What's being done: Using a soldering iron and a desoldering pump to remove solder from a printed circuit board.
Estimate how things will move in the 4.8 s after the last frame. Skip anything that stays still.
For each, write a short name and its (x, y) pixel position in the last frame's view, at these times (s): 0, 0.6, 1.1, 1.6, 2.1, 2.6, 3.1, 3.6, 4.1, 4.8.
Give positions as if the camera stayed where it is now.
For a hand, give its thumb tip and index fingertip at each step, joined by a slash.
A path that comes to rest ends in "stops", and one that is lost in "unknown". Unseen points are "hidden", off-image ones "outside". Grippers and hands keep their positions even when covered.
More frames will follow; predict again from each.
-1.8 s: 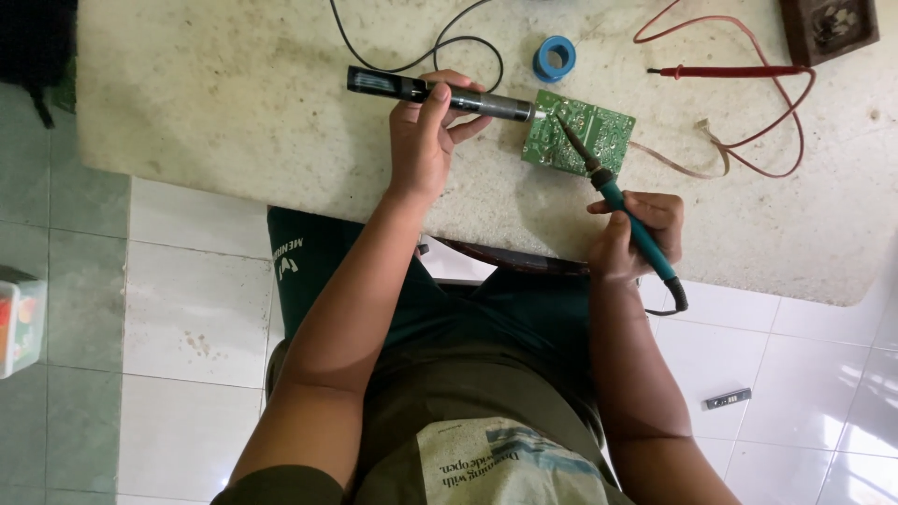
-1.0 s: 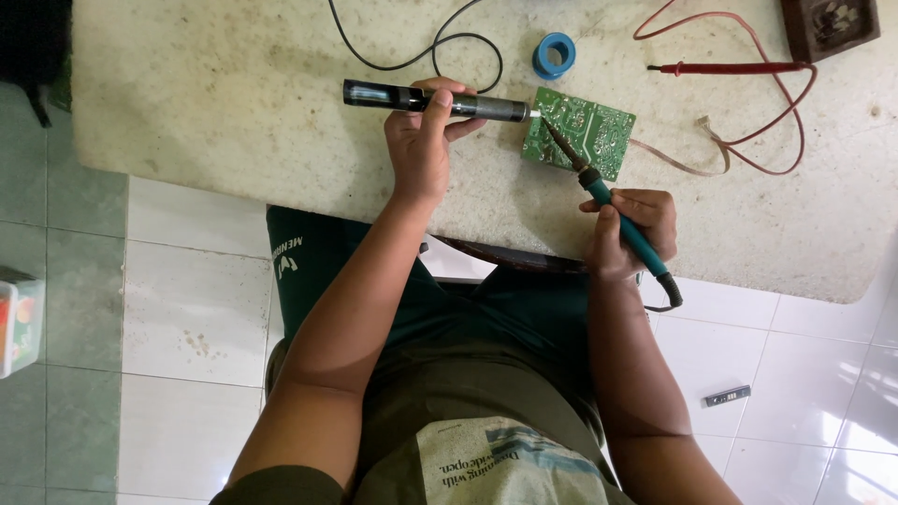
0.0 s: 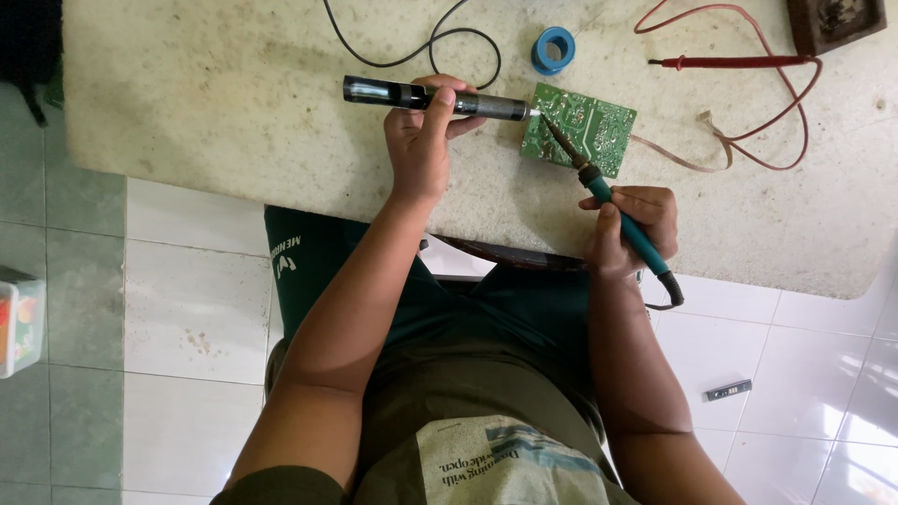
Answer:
black desoldering pump: (438, 100) (432, 101) (447, 90) (525, 105) (459, 153) (374, 111) (363, 135) (387, 81) (291, 131) (347, 94)
teal soldering iron: (610, 202) (613, 204) (650, 200) (671, 191) (668, 192) (668, 187) (667, 190) (665, 195) (666, 191) (575, 217)
green printed circuit board: (578, 129) (578, 129) (578, 129) (586, 133) (527, 166) stops
left hand: (447, 92)/(463, 91) (440, 93)/(456, 95) (480, 101)/(472, 107) (538, 141)/(523, 137) (473, 184)/(470, 181) (384, 124)/(403, 106) (347, 105)/(396, 156) (399, 105)/(404, 127) (309, 124)/(303, 122) (328, 88)/(344, 82)
right hand: (611, 204)/(614, 206) (616, 204)/(618, 206) (666, 206)/(660, 204) (693, 199)/(689, 195) (692, 198)/(689, 194) (688, 192)/(685, 191) (684, 197)/(682, 194) (685, 199)/(676, 200) (685, 196)/(676, 196) (577, 218)/(579, 214)

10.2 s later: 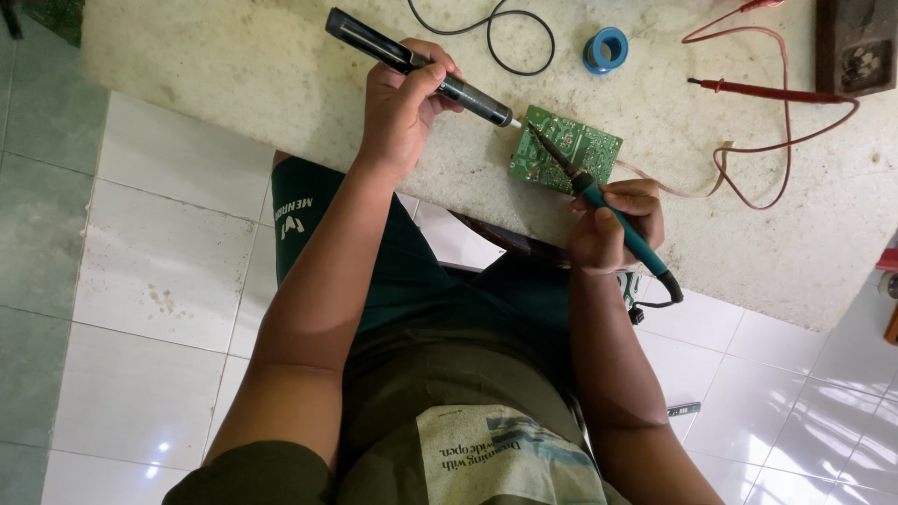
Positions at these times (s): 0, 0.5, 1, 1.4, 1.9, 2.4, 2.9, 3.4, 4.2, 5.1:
black desoldering pump: (421, 70) (418, 68) (413, 98) (429, 89) (458, 77) (453, 120) (474, 120) (458, 104) (435, 55) (465, 58)
teal soldering iron: (603, 206) (605, 207) (607, 209) (607, 209) (604, 205) (604, 206) (604, 207) (603, 206) (652, 194) (640, 194)
left hand: (441, 72)/(448, 73) (430, 69)/(437, 69) (381, 67)/(432, 88) (389, 53)/(465, 105) (458, 70)/(494, 86) (456, 112)/(488, 151) (481, 107)/(502, 142) (463, 95)/(460, 90) (437, 46)/(436, 38) (475, 44)/(474, 50)
right hand: (604, 212)/(606, 206) (606, 211)/(606, 207) (603, 211)/(607, 208) (605, 209)/(605, 204) (606, 208)/(610, 206) (605, 209)/(608, 205) (604, 209)/(607, 205) (602, 210)/(607, 206) (657, 203)/(659, 190) (642, 198)/(644, 196)

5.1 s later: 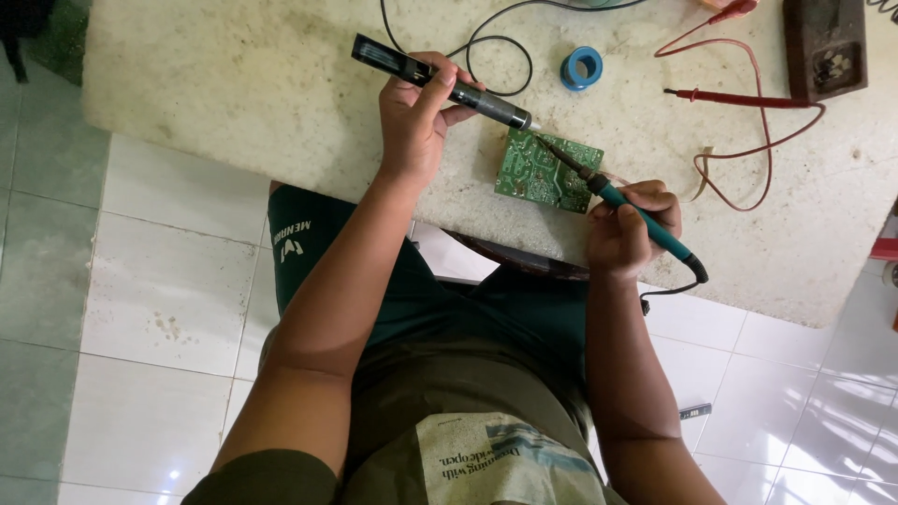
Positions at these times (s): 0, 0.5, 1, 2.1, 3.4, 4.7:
black desoldering pump: (443, 86) (440, 89) (440, 92) (440, 92) (429, 86) (444, 143)
left hand: (451, 73)/(452, 77) (451, 79)/(452, 82) (453, 81)/(454, 85) (453, 82)/(454, 86) (440, 79)/(443, 80) (447, 143)/(458, 167)

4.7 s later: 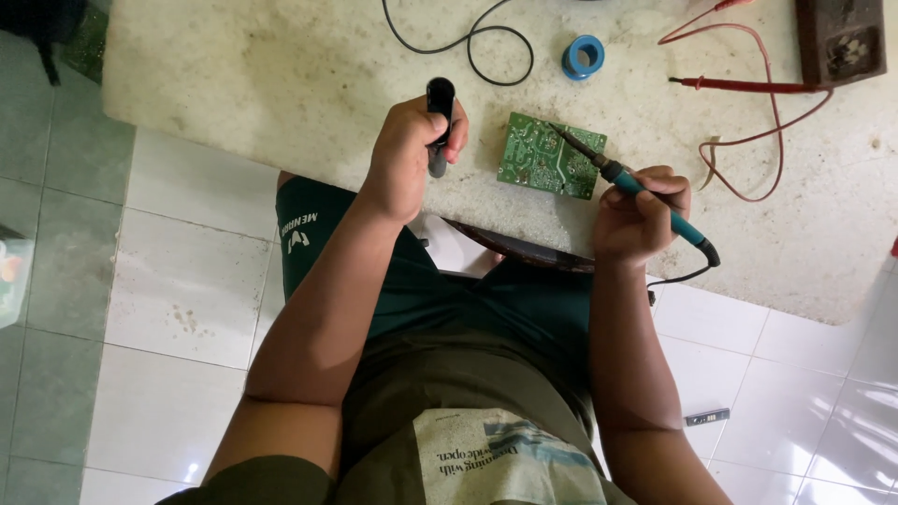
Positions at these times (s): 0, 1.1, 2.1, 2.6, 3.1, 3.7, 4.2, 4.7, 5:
black desoldering pump: (439, 128) (355, 99) (442, 67) (444, 71) stops
left hand: (441, 128)/(453, 152) (371, 87)/(371, 85) (437, 61)/(437, 55) (433, 66)/(445, 62) (438, 65)/(451, 64) (441, 67)/(450, 63) stops

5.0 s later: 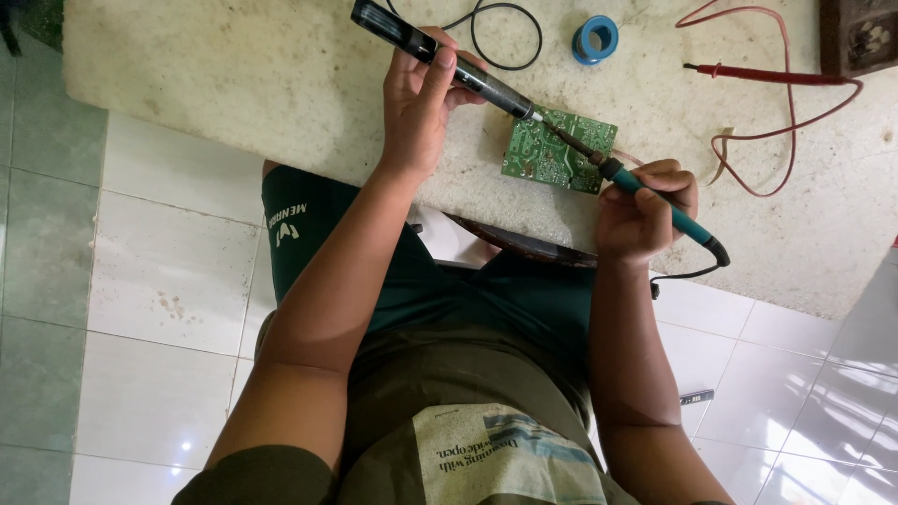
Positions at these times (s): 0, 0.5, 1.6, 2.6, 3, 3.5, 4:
black desoldering pump: (443, 60) (444, 63) (441, 61) (366, 58) (397, 79) (421, 71) (482, 85)
left hand: (448, 58)/(454, 49) (448, 59)/(456, 51) (446, 59)/(455, 54) (363, 43)/(390, 25) (371, 67)/(424, 54) (409, 57)/(451, 80) (490, 105)/(479, 78)

